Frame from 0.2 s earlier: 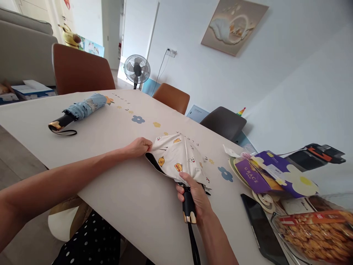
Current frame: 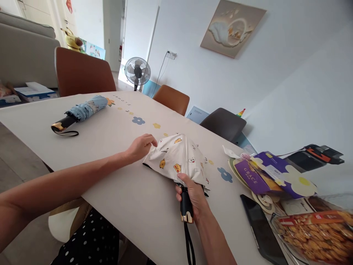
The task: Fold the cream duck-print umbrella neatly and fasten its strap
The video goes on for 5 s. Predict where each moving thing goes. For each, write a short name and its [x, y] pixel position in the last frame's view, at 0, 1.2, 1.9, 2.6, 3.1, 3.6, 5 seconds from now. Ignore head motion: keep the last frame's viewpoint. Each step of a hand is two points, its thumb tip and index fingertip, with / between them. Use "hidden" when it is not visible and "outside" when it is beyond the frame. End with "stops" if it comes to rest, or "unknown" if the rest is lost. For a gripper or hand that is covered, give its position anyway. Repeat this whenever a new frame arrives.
cream duck-print umbrella: [180, 165] [181, 163] [182, 164] [187, 166] [192, 170] stops
left hand: [150, 146]/[157, 149] [164, 137]/[164, 137] [162, 139]/[159, 139] [186, 133]/[179, 124] [201, 150]/[198, 154] [196, 149]/[195, 154] [194, 140]/[199, 135]
right hand: [178, 172]/[181, 171] [184, 172]/[183, 179] [183, 172]/[182, 174] [185, 173]/[182, 182] [181, 178]/[181, 184] [183, 174]/[178, 170] [178, 175]/[171, 173]

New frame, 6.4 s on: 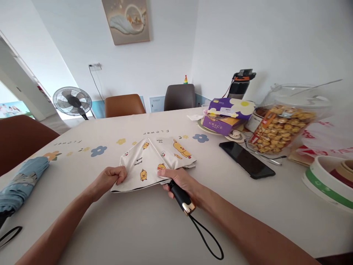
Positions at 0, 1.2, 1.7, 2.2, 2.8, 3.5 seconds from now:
cream duck-print umbrella: [158, 166] [164, 163] [161, 162] [156, 161] [160, 169] [165, 170]
left hand: [118, 180]/[116, 183] [154, 149]/[146, 138] [159, 150]/[158, 149] [153, 147]/[149, 145] [147, 147]/[137, 144] [175, 155]/[183, 154]
right hand: [159, 172]/[161, 173] [158, 175]/[159, 173] [156, 186]/[155, 178] [152, 183]/[153, 167] [152, 183]/[154, 182] [153, 180]/[155, 179]

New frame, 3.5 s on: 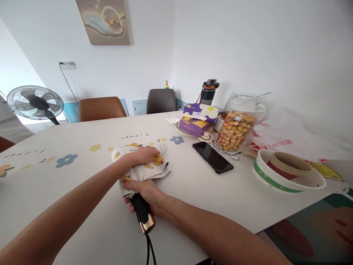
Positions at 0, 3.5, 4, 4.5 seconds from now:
cream duck-print umbrella: [139, 174] [142, 165] [145, 162] [142, 160]
left hand: [151, 157]/[159, 156] [146, 133]/[150, 139] [144, 142]/[138, 136] [137, 137]/[146, 141]
right hand: [123, 185]/[127, 184] [136, 168]/[138, 175] [136, 168]/[138, 171] [135, 165]/[136, 170]

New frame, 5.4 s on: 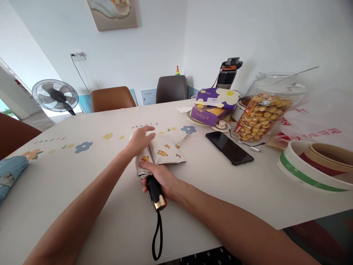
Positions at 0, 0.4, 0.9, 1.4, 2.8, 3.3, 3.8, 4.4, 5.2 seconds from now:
cream duck-print umbrella: [152, 157] [150, 158] [150, 159] [150, 158] [146, 152] [140, 159] [138, 161] [140, 161] [148, 154]
left hand: [153, 134]/[154, 128] [170, 149]/[179, 150] [165, 132]/[167, 129] [144, 124]/[148, 119] unknown
right hand: [140, 163]/[141, 167] [141, 162]/[143, 167] [137, 167]/[141, 168] [137, 168]/[141, 168] [141, 160]/[148, 165] [136, 169]/[143, 170] [134, 165]/[137, 166] stops

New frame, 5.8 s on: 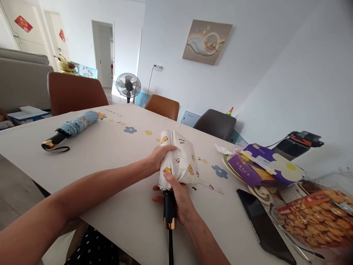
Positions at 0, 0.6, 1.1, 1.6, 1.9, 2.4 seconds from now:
cream duck-print umbrella: [174, 165] [162, 177] [164, 181] [175, 173] [180, 169] [178, 165]
left hand: [177, 147]/[176, 149] [155, 139]/[153, 136] [183, 175]/[190, 176] [192, 144]/[196, 144] [156, 146]/[159, 147] [150, 149]/[153, 151]
right hand: [166, 171]/[164, 171] [154, 186]/[152, 192] [155, 184]/[156, 187] [164, 177]/[164, 180] [171, 171]/[172, 174] [179, 166]/[179, 174]

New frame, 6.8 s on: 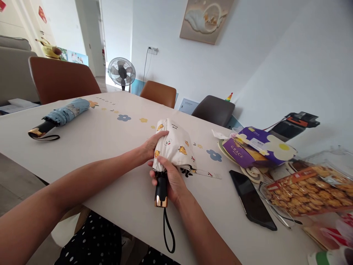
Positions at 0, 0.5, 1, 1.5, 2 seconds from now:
cream duck-print umbrella: [168, 151] [171, 157] [171, 158] [169, 155] [169, 152]
left hand: [170, 132]/[174, 139] [178, 140]/[183, 138] [193, 155]/[197, 156] [149, 126]/[149, 127] [135, 137]/[136, 137]
right hand: [160, 156]/[155, 157] [157, 160]/[157, 164] [158, 160]/[157, 163] [157, 163]/[158, 163] [171, 150]/[164, 158]

